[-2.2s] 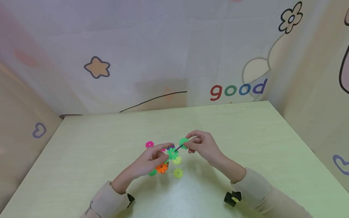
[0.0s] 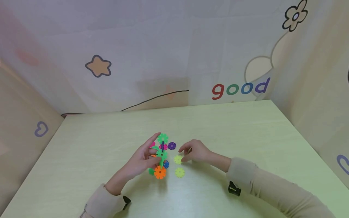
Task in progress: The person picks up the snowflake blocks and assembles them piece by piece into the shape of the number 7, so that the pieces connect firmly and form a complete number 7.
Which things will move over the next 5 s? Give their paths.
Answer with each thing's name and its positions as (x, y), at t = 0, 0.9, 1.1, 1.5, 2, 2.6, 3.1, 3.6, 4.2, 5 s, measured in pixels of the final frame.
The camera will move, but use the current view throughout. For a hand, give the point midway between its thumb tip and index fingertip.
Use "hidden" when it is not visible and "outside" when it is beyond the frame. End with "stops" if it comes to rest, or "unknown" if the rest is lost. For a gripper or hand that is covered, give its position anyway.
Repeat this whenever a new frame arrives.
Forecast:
yellow snowflake block: (178, 159) (180, 159) (182, 159) (183, 156) (185, 149) (184, 144) (182, 142) (179, 141) stops
left hand: (164, 143) (164, 143) (165, 143) (165, 143) (166, 143) (167, 143) (168, 143) (169, 143) (171, 142) (172, 142)
right hand: (182, 153) (183, 157) (183, 156) (185, 153) (186, 147) (185, 142) (183, 141) (180, 140) (179, 142) (180, 144)

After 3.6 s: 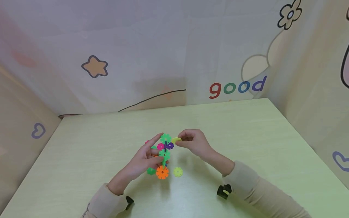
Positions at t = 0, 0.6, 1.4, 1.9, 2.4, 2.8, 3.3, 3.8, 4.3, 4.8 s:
multicolored snowflake block assembly: (165, 156) (165, 157) (165, 157) (166, 159) (165, 159) (165, 160) (165, 159) (160, 157) (154, 155) (151, 153)
yellow snowflake block: (176, 140) (175, 142) (175, 142) (177, 143) (175, 144) (175, 145) (173, 144) (170, 142) (162, 140) (160, 138)
left hand: (166, 143) (169, 142) (169, 141) (170, 142) (169, 143) (170, 143) (169, 143) (164, 141) (158, 140) (155, 138)
right hand: (178, 140) (176, 141) (177, 143) (178, 144) (176, 145) (176, 145) (175, 145) (177, 143) (178, 148) (178, 158)

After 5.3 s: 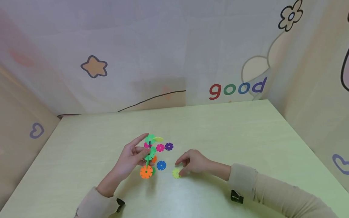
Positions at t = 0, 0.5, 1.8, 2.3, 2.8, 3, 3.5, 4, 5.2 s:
yellow snowflake block: (177, 173) (177, 174) (179, 162) (178, 154) (178, 147) (176, 144) (175, 142) (174, 142) (171, 145)
right hand: (179, 166) (179, 169) (179, 157) (180, 150) (178, 144) (178, 141) (177, 139) (176, 139) (173, 141)

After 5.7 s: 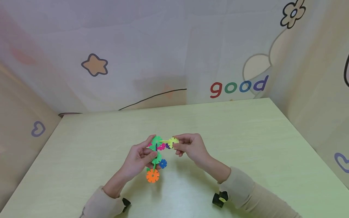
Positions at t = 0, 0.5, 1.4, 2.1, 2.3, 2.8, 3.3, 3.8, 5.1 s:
multicolored snowflake block assembly: (157, 157) (157, 158) (158, 158) (159, 160) (158, 162) (154, 163) (148, 163) stops
yellow snowflake block: (165, 141) (165, 142) (165, 142) (166, 143) (164, 144) (160, 145) (154, 144) stops
yellow snowflake block: (173, 143) (173, 143) (173, 143) (173, 143) (172, 144) (168, 144) (162, 143) stops
left hand: (160, 141) (160, 142) (161, 142) (162, 141) (164, 144) (160, 145) (155, 145) stops

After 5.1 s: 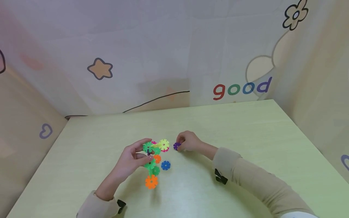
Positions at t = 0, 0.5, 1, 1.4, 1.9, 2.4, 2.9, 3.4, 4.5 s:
multicolored snowflake block assembly: (150, 163) (152, 164) (152, 164) (152, 165) (152, 166) (152, 168) (148, 170) stops
yellow snowflake block: (156, 145) (158, 147) (158, 146) (158, 147) (159, 148) (159, 150) (156, 153) stops
yellow snowflake block: (164, 145) (165, 145) (165, 146) (166, 146) (167, 147) (167, 150) (164, 153) stops
purple snowflake block: (177, 147) (178, 146) (179, 145) (180, 147) (177, 148) (176, 149) (173, 152) (173, 152) (170, 151)
left hand: (156, 145) (158, 147) (158, 147) (159, 148) (160, 148) (161, 149) (165, 151) stops
right hand: (179, 144) (179, 144) (180, 143) (181, 144) (179, 146) (177, 148) (173, 151) stops

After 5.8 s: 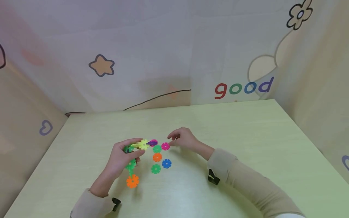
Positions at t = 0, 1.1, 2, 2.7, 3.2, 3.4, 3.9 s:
right hand: (170, 140) (170, 144) (171, 144) (168, 143) (163, 142) (166, 142) (172, 142)

